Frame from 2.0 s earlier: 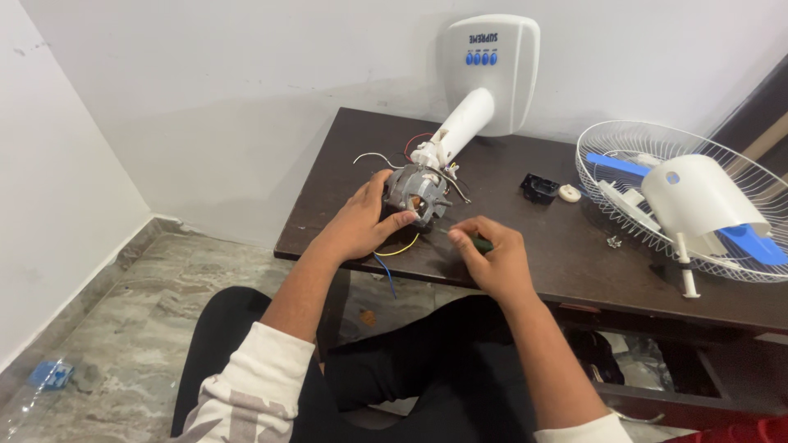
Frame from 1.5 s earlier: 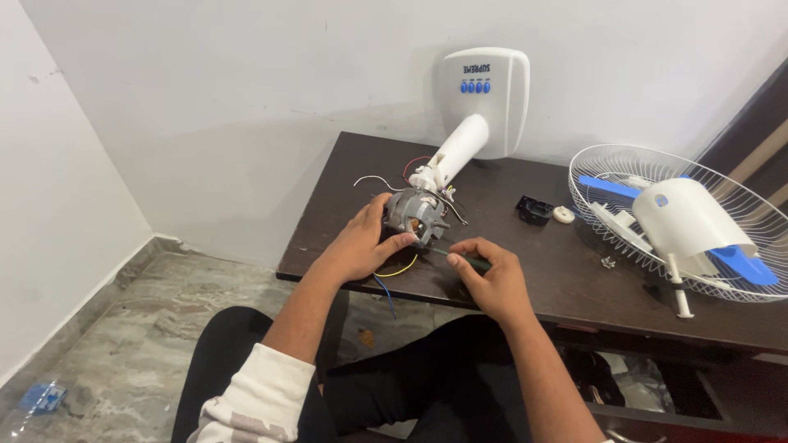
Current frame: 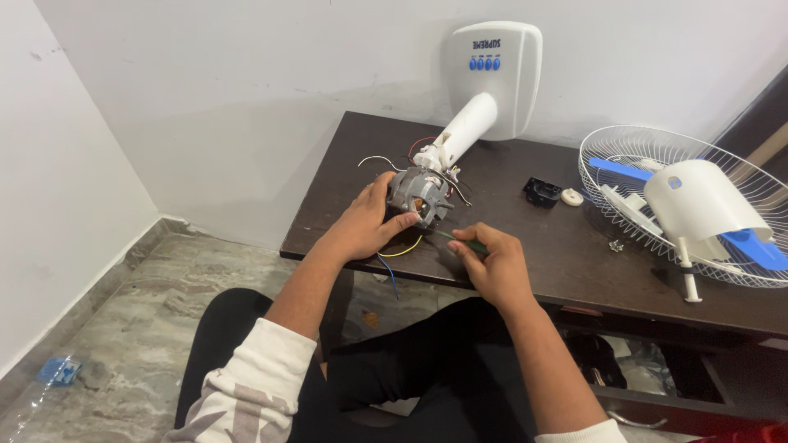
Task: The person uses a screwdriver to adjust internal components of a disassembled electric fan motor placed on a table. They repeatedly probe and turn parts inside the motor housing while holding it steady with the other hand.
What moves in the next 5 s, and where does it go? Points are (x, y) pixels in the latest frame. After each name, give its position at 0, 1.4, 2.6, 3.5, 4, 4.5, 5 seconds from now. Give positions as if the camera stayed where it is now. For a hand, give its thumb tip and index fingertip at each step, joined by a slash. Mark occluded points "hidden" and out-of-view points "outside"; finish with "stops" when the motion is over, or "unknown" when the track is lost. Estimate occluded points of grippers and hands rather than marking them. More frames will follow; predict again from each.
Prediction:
green-handled screwdriver: (461, 241) (463, 240) (460, 233) (467, 240) (462, 236) (468, 230) (477, 233)
right hand: (453, 246)/(459, 238) (454, 237)/(462, 241) (465, 229)/(464, 246) (461, 244)/(462, 234) (459, 242)/(459, 234) (466, 234)/(462, 220) (475, 228)/(472, 234)

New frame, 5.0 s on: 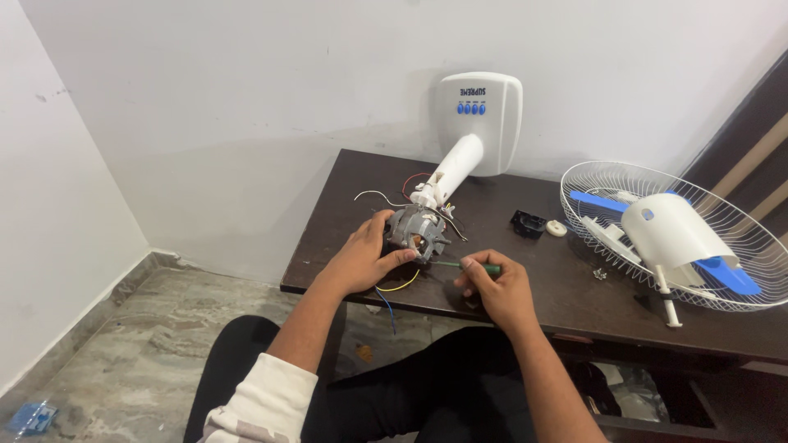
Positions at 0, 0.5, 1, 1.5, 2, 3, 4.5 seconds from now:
green-handled screwdriver: (468, 266) (466, 268) (465, 267) (465, 268) (464, 269) (461, 275) (451, 273)
right hand: (466, 261)/(463, 266) (464, 263)/(461, 267) (464, 262)/(461, 266) (463, 265)/(461, 268) (463, 267)/(461, 268) (454, 275)/(467, 280) (453, 276)/(458, 265)

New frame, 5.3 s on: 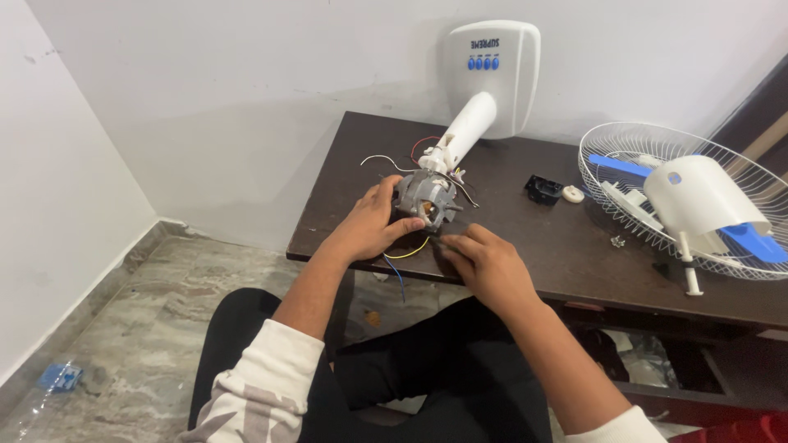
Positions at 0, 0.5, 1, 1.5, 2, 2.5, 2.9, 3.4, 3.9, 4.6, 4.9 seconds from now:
green-handled screwdriver: (453, 246) (472, 242) (462, 241) (448, 248) (454, 235) (454, 235) (451, 232) (432, 240) (462, 237) stops
right hand: (448, 256)/(444, 240) (486, 242)/(472, 240) (471, 243)/(465, 239) (456, 243)/(458, 245) (455, 239)/(457, 234) (460, 243)/(463, 232) (457, 233)/(467, 237) (444, 252)/(436, 253) (471, 241)/(464, 232) (471, 233)/(462, 242) (470, 231)/(464, 242)

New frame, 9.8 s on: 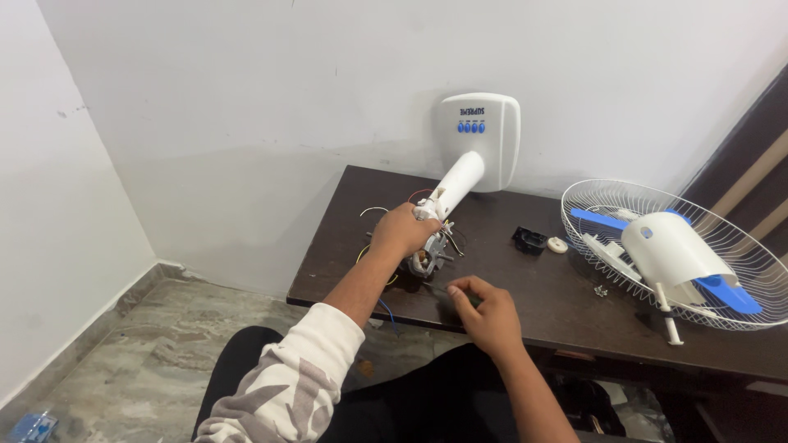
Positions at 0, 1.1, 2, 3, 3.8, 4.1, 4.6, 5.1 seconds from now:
green-handled screwdriver: (454, 294) (462, 287) (462, 289) (456, 289) (445, 283) (449, 288) (443, 278) (449, 290)
right hand: (452, 288)/(452, 288) (462, 270)/(453, 286) (454, 286)/(453, 289) (449, 293)/(452, 287) (450, 293)/(449, 282) (454, 280)/(455, 297) (444, 285)/(444, 274) (444, 292)/(444, 281)

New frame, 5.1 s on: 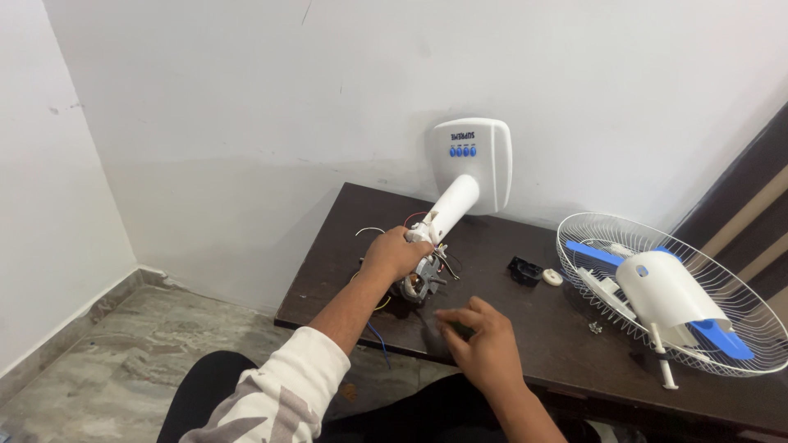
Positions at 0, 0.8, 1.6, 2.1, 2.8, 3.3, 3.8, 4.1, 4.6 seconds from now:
right hand: (441, 325)/(442, 313) (457, 302)/(447, 315) (449, 311)/(450, 323) (447, 322)/(449, 318) (446, 319)/(448, 319) (453, 312)/(450, 313) (450, 311)/(451, 317) (438, 321)/(446, 315) (434, 321)/(444, 324)

